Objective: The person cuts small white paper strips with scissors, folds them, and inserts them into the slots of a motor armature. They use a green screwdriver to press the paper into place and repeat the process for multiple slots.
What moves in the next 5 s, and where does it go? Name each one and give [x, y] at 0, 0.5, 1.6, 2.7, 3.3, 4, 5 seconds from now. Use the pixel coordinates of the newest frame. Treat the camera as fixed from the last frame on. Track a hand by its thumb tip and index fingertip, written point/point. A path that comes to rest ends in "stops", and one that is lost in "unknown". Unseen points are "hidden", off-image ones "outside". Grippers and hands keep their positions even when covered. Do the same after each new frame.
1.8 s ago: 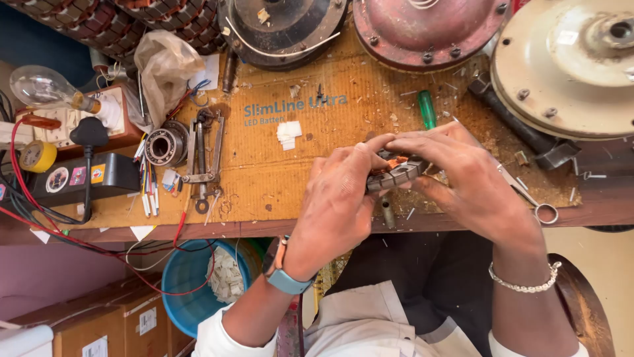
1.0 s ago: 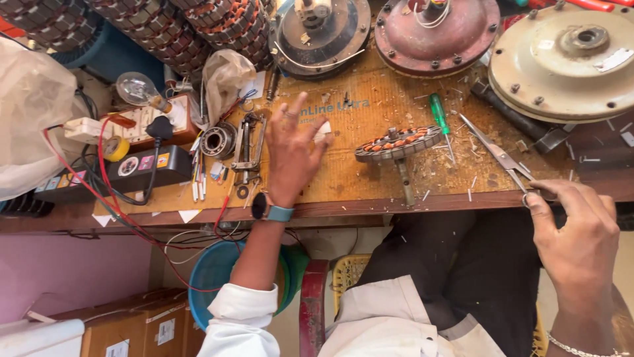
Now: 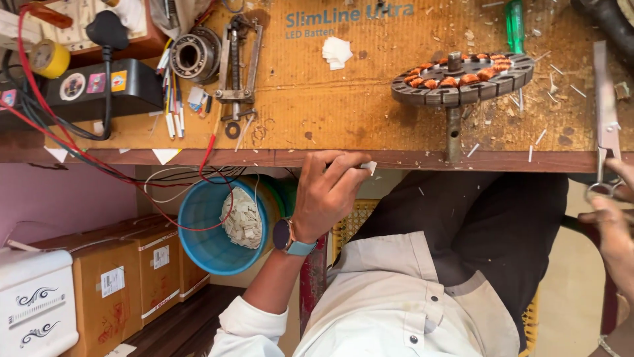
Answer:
metal scissors: [607, 129] [563, 280] [448, 241] [467, 230] [485, 223] [473, 235] [447, 233]
small white paper strip: [369, 168] [377, 185] [440, 197] [435, 190] [443, 197] [458, 208] [461, 194]
left hand: [362, 174]/[363, 171] [376, 191]/[378, 180] [437, 190]/[439, 189] [429, 185]/[432, 183] [435, 196]/[446, 187] [450, 199]/[458, 192] [459, 186]/[457, 187]
right hand: [600, 201]/[610, 186] [475, 240]/[479, 222] [431, 307]/[418, 261] [433, 292]/[422, 250] [441, 274]/[435, 236] [443, 304]/[418, 244] [416, 296]/[410, 252]

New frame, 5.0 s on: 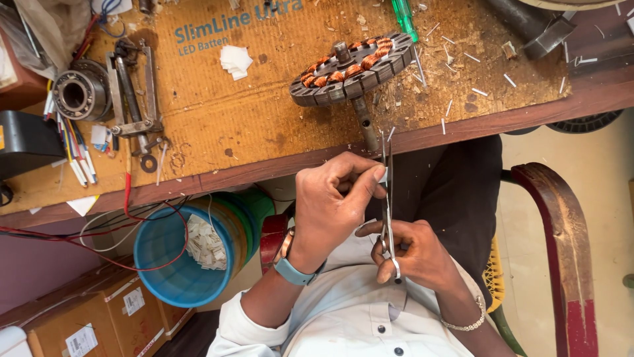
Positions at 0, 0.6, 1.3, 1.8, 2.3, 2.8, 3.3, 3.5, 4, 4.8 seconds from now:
metal scissors: [387, 213] [389, 214] [497, 166] [542, 48] [504, 45] stops
small white paper strip: [382, 176] [382, 177] [385, 186] [391, 192] [412, 188] [426, 177] [432, 175] [417, 183] [414, 194] [402, 179]
left hand: [378, 168]/[379, 170] [379, 169]/[380, 173] [378, 188]/[380, 185] [388, 192]/[382, 188] [405, 195]/[399, 188] [420, 178]/[414, 173] [424, 176]/[420, 173] [412, 184]/[406, 182] [402, 193]/[398, 191] [398, 178]/[396, 172]
right hand: [373, 281]/[363, 237] [372, 279]/[370, 246] [466, 211]/[495, 168] [543, 109]/[570, 83] [525, 55]/[511, 34] [632, 124]/[515, 116] [442, 184]/[443, 168] [427, 191]/[431, 178] [423, 207]/[434, 197] [406, 178]/[406, 169]

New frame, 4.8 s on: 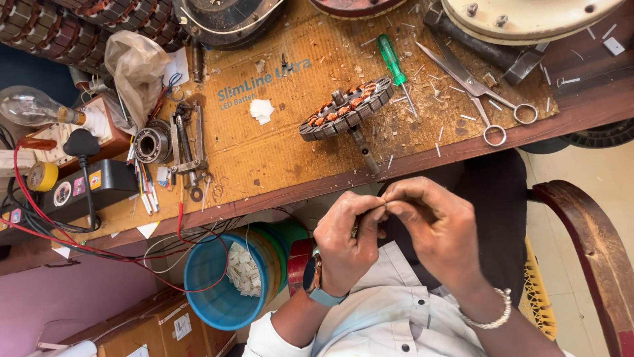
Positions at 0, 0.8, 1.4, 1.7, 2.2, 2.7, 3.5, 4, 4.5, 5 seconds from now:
motor armature with copper windings: [346, 110] [346, 110] [346, 110] [346, 110] [346, 110] [346, 110] [346, 110] [346, 110] [356, 96] [350, 105]
small white paper strip: [385, 205] [405, 199] [393, 207] [383, 209] [376, 199] [373, 205] [390, 230] [397, 204] [406, 124] [371, 108]
left hand: [380, 204]/[378, 199] [400, 198]/[399, 192] [390, 210]/[391, 203] [378, 211]/[380, 206] [371, 202]/[366, 199] [372, 210]/[367, 196] [388, 243]/[381, 221] [392, 210]/[383, 196] [353, 112]/[354, 76] [356, 120]/[354, 76]
right hand: [389, 204]/[390, 197] [412, 202]/[413, 179] [395, 208]/[402, 204] [383, 218]/[385, 207] [383, 201]/[384, 189] [379, 213]/[384, 195] [398, 226]/[398, 222] [409, 201]/[405, 198] [410, 122]/[416, 115] [380, 102]/[378, 100]

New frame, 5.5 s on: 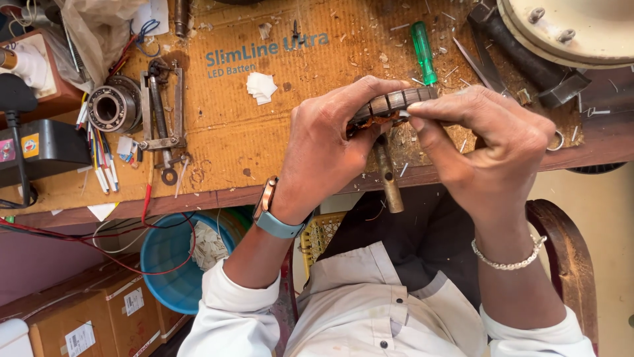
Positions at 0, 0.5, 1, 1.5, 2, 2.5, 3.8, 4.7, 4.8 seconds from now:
motor armature with copper windings: [381, 109] [385, 110] [386, 118] [393, 123] [392, 124] [386, 115] [368, 169] [370, 157] [371, 159]
small white paper strip: [403, 114] [401, 121] [403, 124] [420, 122] hidden hidden hidden hidden hidden
left hand: [388, 123]/[401, 84] [386, 128]/[403, 65] [388, 139]/[399, 95] [394, 144]/[395, 95] [396, 142]/[391, 97] [388, 133]/[389, 98] [376, 198]/[370, 173] [377, 183]/[361, 155] [376, 190]/[366, 162]
right hand: [419, 112]/[420, 102] [416, 124]/[417, 115] [412, 122]/[418, 113] [412, 125]/[414, 122] [418, 130]/[415, 125] [416, 121]/[407, 114] [384, 194]/[391, 161] [380, 173]/[392, 146] [382, 176]/[395, 152]

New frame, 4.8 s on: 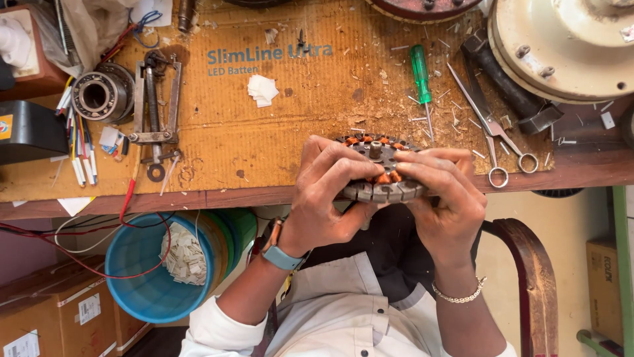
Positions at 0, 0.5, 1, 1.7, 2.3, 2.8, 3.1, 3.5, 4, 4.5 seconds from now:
motor armature with copper windings: [376, 169] [378, 177] [384, 165] [390, 124] [384, 155] [376, 173] [374, 173] [374, 173] [411, 130] [402, 99]
green-handled screwdriver: [422, 80] [422, 80] [422, 80] [422, 80] [422, 80] [422, 80] [422, 80] [422, 80] [422, 80] [522, 84]
left hand: [380, 199]/[375, 171] [373, 202]/[380, 185] [383, 190]/[383, 166] [402, 144]/[400, 96] [380, 177]/[389, 142] [374, 197]/[375, 179] [378, 201]/[376, 183] [377, 198]/[377, 180] [394, 149]/[397, 123] [391, 123]/[402, 101]
right hand: [386, 185]/[402, 163] [391, 188]/[404, 179] [401, 171]/[414, 157] [434, 136]/[422, 130] [411, 168]/[431, 141] [384, 196]/[399, 177] [382, 192]/[396, 181] [389, 196]/[397, 179] [445, 81]/[459, 47] [494, 88]/[556, 22]

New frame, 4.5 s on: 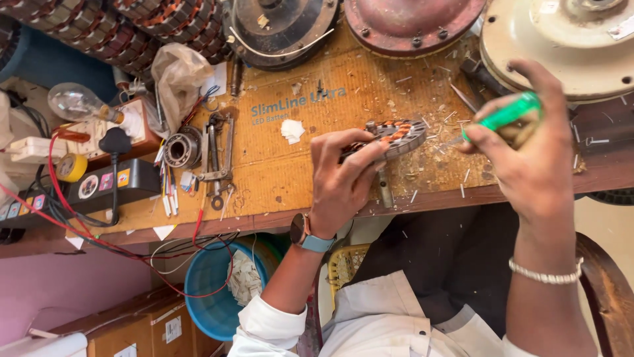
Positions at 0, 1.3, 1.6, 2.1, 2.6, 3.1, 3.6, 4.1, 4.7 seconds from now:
motor armature with copper windings: [384, 142] [396, 150] [394, 145] [396, 142] [395, 146] [386, 148] [399, 145] [406, 141] [399, 142]
green-handled screwdriver: [493, 119] [475, 166] [459, 184] [464, 174] [469, 164] [494, 173] [477, 169] [458, 204] [471, 204]
left hand: [381, 162]/[380, 143] [409, 163]/[398, 137] [400, 158]/[399, 135] [400, 158]/[402, 134] [404, 157]/[406, 134] [377, 170]/[382, 131] [384, 158]/[409, 127] [392, 156]/[421, 126] [391, 152]/[414, 131]
right hand: [471, 124]/[512, 66] [451, 162]/[479, 152] [435, 174]/[452, 168] [437, 166]/[450, 159] [440, 161]/[453, 146] [478, 179]/[500, 153] [453, 168]/[475, 154] [436, 196]/[458, 185] [451, 197]/[475, 180]

